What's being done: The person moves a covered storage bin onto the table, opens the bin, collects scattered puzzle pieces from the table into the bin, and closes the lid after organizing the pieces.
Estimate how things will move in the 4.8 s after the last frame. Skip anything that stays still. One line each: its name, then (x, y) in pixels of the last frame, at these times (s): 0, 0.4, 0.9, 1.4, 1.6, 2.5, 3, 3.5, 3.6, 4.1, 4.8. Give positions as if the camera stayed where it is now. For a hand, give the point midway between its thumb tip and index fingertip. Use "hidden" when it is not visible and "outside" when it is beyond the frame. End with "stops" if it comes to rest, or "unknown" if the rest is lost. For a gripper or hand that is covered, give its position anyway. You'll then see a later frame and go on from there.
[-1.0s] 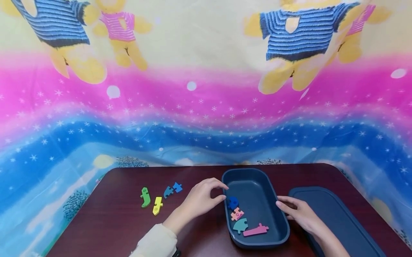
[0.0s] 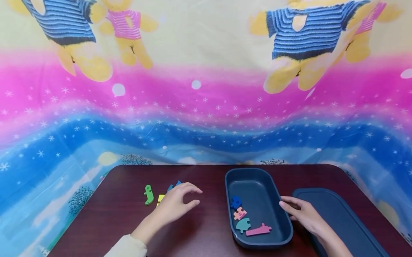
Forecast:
yellow puzzle piece: (161, 198) (161, 198) (161, 198) (161, 198) (161, 198) (161, 202) (161, 202) (161, 202) (161, 202) (161, 203) (171, 198)
left hand: (202, 198) (188, 200) (176, 201) (172, 201) (171, 201) (169, 203) (168, 204) (168, 203) (167, 203) (168, 203) (178, 198)

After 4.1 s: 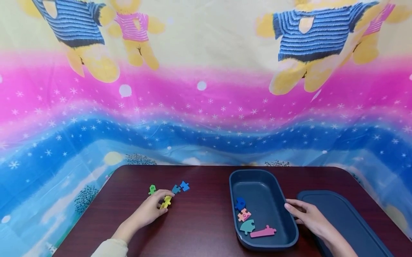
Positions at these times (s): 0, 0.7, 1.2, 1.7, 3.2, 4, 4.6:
yellow puzzle piece: (166, 203) (176, 198) (187, 197) (200, 194) (233, 193) (255, 203) (263, 211)
left hand: (173, 203) (182, 199) (193, 197) (205, 195) (238, 194) (260, 205) (269, 213)

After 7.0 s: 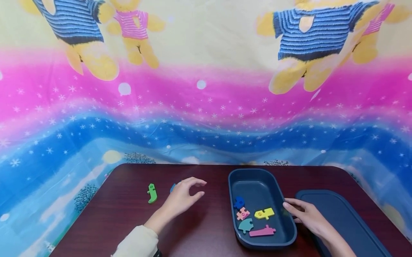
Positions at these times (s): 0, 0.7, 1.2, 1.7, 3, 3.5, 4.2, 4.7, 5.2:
curved green puzzle piece: (153, 193) (153, 193) (153, 193) (153, 193) (153, 192) (153, 192) (156, 191) (165, 188) (179, 188)
left hand: (207, 189) (185, 191) (174, 191) (165, 190) (159, 193) (158, 193) (162, 191) (171, 189) (186, 189)

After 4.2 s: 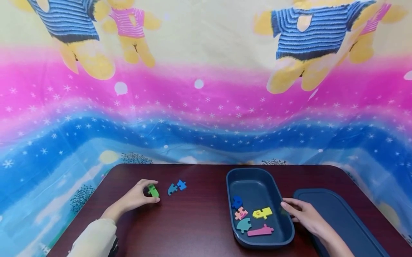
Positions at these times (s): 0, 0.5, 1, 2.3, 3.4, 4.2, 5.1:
curved green puzzle piece: (153, 191) (162, 189) (177, 188) (214, 184) (236, 188) (244, 190) (248, 198)
left hand: (160, 192) (169, 189) (184, 189) (221, 186) (245, 190) (252, 192) (250, 189)

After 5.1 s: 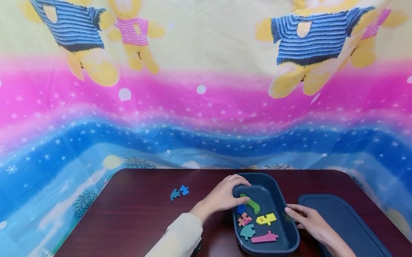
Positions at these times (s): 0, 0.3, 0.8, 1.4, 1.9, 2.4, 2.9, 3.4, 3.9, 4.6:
left hand: (252, 193) (242, 191) (222, 184) (206, 188) (195, 192) (187, 192) (180, 194) (181, 195) stops

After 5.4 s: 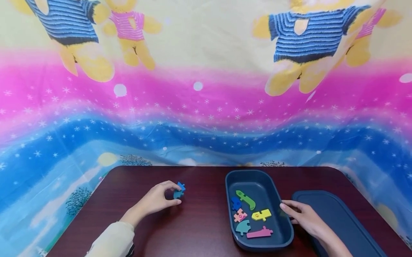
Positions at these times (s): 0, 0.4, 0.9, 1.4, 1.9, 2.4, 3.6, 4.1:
small teal puzzle piece: (178, 194) (185, 194) (196, 198) (208, 199) (219, 201) (231, 206) (261, 216) (257, 217)
left hand: (183, 197) (190, 197) (202, 201) (214, 202) (226, 204) (238, 209) (268, 221) (266, 222)

